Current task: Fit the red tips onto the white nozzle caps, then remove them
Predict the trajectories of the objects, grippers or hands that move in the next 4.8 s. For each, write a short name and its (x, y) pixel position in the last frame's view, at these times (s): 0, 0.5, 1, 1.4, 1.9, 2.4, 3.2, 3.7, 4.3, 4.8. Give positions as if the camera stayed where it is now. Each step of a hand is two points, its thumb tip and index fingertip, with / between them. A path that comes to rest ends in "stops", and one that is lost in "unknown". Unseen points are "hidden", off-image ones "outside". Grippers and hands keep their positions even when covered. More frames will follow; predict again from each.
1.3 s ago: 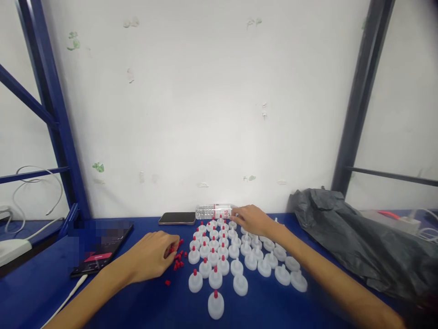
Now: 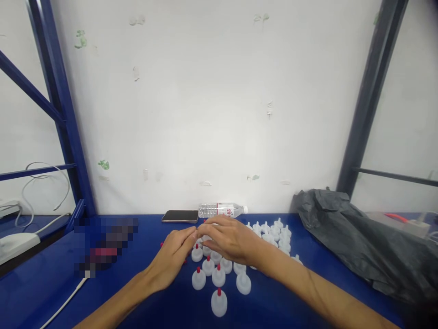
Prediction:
white oval nozzle cap: (219, 303) (219, 303) (219, 303) (221, 306) (211, 249) (217, 273) (230, 323) stops
white nozzle cap: (218, 277) (218, 277) (218, 277) (218, 277) (218, 277) (218, 277) (218, 277) (217, 283) (211, 250) (210, 245)
small red tip: (218, 267) (218, 267) (218, 267) (218, 267) (218, 267) (218, 267) (218, 267) (217, 272) (198, 246) hidden
left hand: (200, 231)/(193, 249) (179, 229)/(171, 239) (173, 253)/(170, 254) (179, 247)/(171, 254) (201, 255)/(194, 260) (187, 221)/(176, 241) (173, 254)/(168, 256) (182, 238)/(173, 248) (201, 255)/(193, 260) (204, 236)/(191, 255)
right hand: (204, 243)/(200, 237) (238, 209)/(235, 210) (231, 217)/(230, 217) (224, 301)/(220, 301) (210, 259)/(205, 245) (223, 226)/(212, 222) (224, 271)/(220, 260) (221, 287)/(218, 278) (204, 269)/(206, 249) (203, 251)/(204, 246)

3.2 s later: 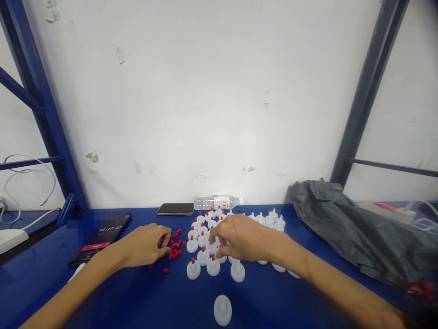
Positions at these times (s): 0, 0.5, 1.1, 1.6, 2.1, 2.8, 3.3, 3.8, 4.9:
white nozzle cap: (213, 267) (211, 274) (204, 243) (203, 238) (226, 214) (208, 278) stops
white nozzle cap: (220, 256) (220, 256) (220, 256) (220, 256) (220, 256) (220, 256) (214, 251) (209, 264) (217, 259)
small red tip: (213, 258) (211, 264) (191, 239) hidden hidden hidden hidden hidden hidden
left hand: (167, 247)/(161, 250) (176, 231)/(167, 242) (194, 248)/(187, 253) (197, 229)/(184, 248) (155, 204)/(147, 217) (163, 249)/(162, 251) (194, 248)/(187, 252) (200, 261)/(195, 271) (163, 246)/(161, 249)
right hand: (218, 263)/(214, 252) (215, 278)/(212, 269) (197, 262)/(199, 242) (196, 244)/(198, 239) (223, 222)/(221, 217) (225, 247)/(222, 241) (217, 256)/(211, 253) (209, 274)/(206, 261) (220, 251)/(219, 249)

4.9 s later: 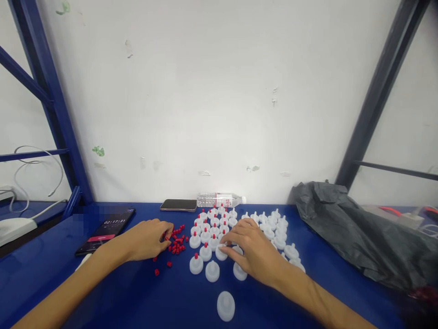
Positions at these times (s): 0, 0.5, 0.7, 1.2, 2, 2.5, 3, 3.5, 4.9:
white nozzle cap: hidden (224, 238) (228, 240) (212, 262) hidden hidden hidden hidden hidden
left hand: (167, 240)/(164, 242) (171, 232)/(166, 238) (185, 225)/(179, 232) (205, 262)/(201, 267) (176, 226)/(169, 233) (171, 233)/(165, 238) (168, 240)/(167, 240) (184, 226)/(178, 235) (173, 231)/(169, 236)
right hand: (224, 247)/(222, 244) (224, 247)/(220, 242) (225, 243)/(221, 239) (216, 268)/(214, 270) (230, 237)/(218, 228) (230, 238)/(222, 243) (228, 238)/(219, 230) (227, 234)/(223, 222) (229, 232)/(219, 229)

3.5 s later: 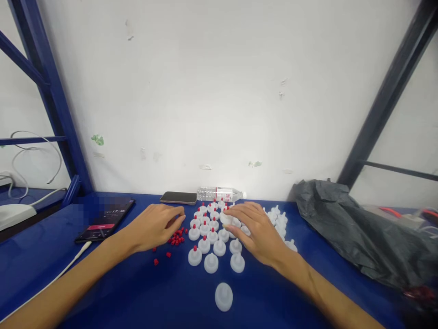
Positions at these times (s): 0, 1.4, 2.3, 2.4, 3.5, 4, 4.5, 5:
white nozzle cap: hidden hidden (223, 219) (222, 217) (238, 208) hidden hidden hidden
left hand: (184, 218)/(178, 227) (173, 222)/(169, 227) (173, 219)/(169, 227) (176, 213)/(171, 224) (173, 198)/(162, 212) (169, 221)/(167, 228) (165, 230)/(164, 233) (166, 231)/(164, 233)
right hand: (228, 227)/(224, 215) (229, 226)/(219, 222) (223, 213)/(227, 224) (221, 211)/(224, 217) (233, 202)/(230, 202) (226, 212)/(224, 219) (228, 208)/(227, 214) (227, 208)/(222, 212)

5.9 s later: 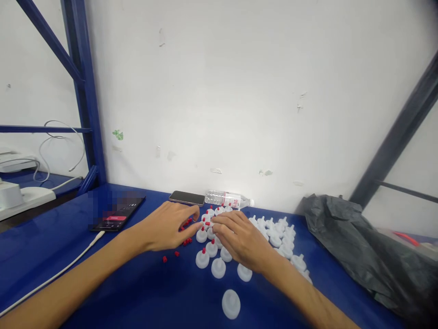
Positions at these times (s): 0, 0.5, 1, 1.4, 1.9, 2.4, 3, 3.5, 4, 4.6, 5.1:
white nozzle cap: (215, 229) (224, 220) hidden hidden hidden hidden hidden hidden hidden hidden hidden
white nozzle cap: hidden hidden hidden hidden hidden hidden hidden (220, 211) (221, 211) (214, 208) (207, 216)
left hand: (201, 226)/(195, 225) (201, 209)/(190, 226) (181, 217)/(175, 225) (174, 229)/(169, 231) (196, 210)/(192, 211) (191, 200)/(186, 219) (178, 228)/(175, 232) (180, 226)/(175, 231) (183, 223)/(179, 228) (200, 217)/(196, 214) (200, 214)/(197, 221)
right hand: (222, 234)/(211, 233) (232, 223)/(224, 223) (240, 214)/(231, 206) (232, 211)/(227, 210) (220, 203)/(219, 198) (224, 204)/(219, 202) (228, 207)/(227, 211) (230, 206)/(233, 215) (224, 206)/(222, 208) (215, 213)/(209, 204) (205, 223)/(198, 214)

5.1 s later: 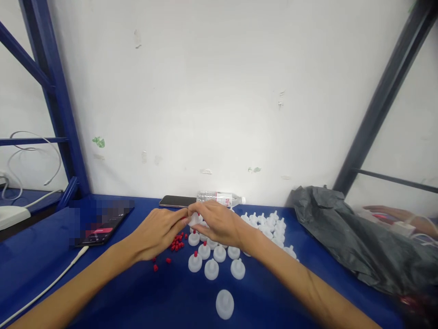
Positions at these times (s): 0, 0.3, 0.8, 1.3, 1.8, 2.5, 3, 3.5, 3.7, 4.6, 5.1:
white nozzle cap: (196, 219) (226, 199) hidden hidden hidden hidden hidden hidden hidden hidden hidden
white nozzle cap: hidden hidden (211, 212) (212, 210) (197, 219) (198, 215) (222, 203) hidden hidden hidden hidden
white nozzle cap: hidden hidden hidden hidden hidden hidden hidden hidden (215, 226) (208, 211) (217, 229)
left hand: (188, 219)/(187, 225) (182, 213)/(169, 226) (170, 229)/(163, 236) (181, 221)/(172, 229) (190, 219)/(191, 224) (189, 217)/(187, 223) (177, 213)/(168, 225) (175, 223)/(169, 232) (182, 219)/(172, 232) (187, 211)/(179, 232) (170, 228)/(163, 235)
right hand: (194, 227)/(186, 219) (223, 199)/(218, 195) (216, 211)/(212, 207) (215, 207)/(213, 206) (194, 228)/(192, 215) (191, 219)/(189, 207) (218, 201)/(218, 199) (215, 214)/(215, 215) (215, 226)/(216, 226) (209, 213)/(204, 205) (212, 228)/(214, 227)

